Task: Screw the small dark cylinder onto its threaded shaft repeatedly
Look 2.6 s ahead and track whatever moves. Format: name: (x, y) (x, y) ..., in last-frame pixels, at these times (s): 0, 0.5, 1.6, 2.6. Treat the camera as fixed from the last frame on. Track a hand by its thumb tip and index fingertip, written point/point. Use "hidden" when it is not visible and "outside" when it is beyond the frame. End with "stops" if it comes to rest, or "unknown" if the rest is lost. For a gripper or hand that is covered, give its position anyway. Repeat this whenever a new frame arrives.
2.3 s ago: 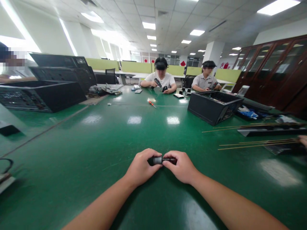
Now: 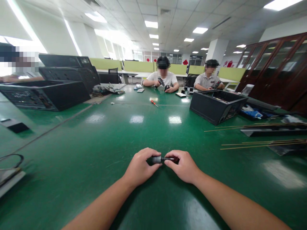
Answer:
left hand: (160, 163)/(160, 156) (158, 163)/(160, 156) (158, 162)/(159, 155) (155, 160)/(157, 150)

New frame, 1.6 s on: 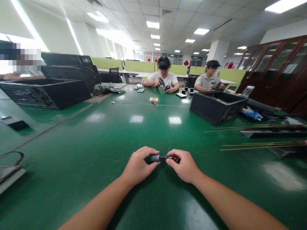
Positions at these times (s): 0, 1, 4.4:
right hand: (168, 161)/(166, 160) (169, 158)/(168, 158) (160, 176)/(154, 170)

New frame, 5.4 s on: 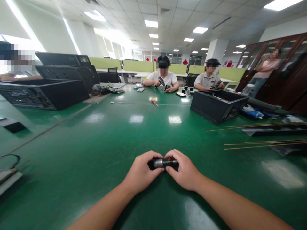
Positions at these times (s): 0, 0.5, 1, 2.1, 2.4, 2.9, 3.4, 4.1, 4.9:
small dark cylinder: (170, 164) (170, 164) (172, 164) (172, 163) (172, 163) (172, 163) (173, 162) (174, 161) (175, 160)
left hand: (161, 168)/(163, 161) (161, 168)/(163, 162) (161, 168)/(164, 163) (160, 167)/(163, 162) (160, 166)/(162, 162) (158, 166)/(161, 161) (157, 165)/(160, 160) (156, 164)/(159, 159) (155, 163)/(158, 157)

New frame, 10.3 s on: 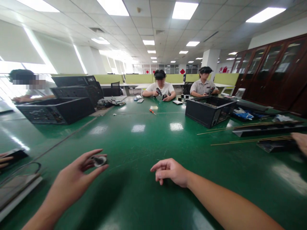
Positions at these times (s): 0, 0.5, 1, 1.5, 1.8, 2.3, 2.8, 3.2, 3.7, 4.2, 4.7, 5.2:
threaded shaft with silver and black body: hidden (151, 162) (151, 166) (152, 168) (153, 168) (152, 168) (152, 168) (151, 168) (151, 167) (150, 166) stops
small dark cylinder: hidden (159, 161) (163, 165) (163, 167) (164, 167) (164, 167) (164, 166) (164, 166) (164, 165) (165, 165) stops
right hand: (155, 177)/(151, 172) (161, 170)/(158, 157) (159, 168)/(157, 166) (159, 170)/(157, 168) (159, 171)/(157, 168) (159, 171)/(157, 169) (159, 171)/(157, 169) (159, 170)/(158, 168) (159, 169)/(158, 167) (160, 168)/(159, 167) stops

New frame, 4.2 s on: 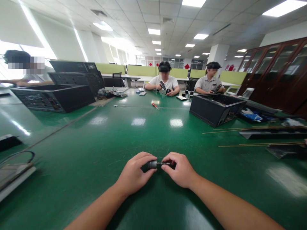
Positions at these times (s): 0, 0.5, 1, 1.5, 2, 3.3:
threaded shaft with silver and black body: (153, 164) (152, 163) (151, 163) (151, 162) (150, 162) (147, 157)
left hand: (154, 167)/(158, 161) (153, 167)/(157, 160) (152, 166)/(156, 159) (152, 166)/(155, 159) (151, 165)/(155, 158) (151, 161)/(150, 153)

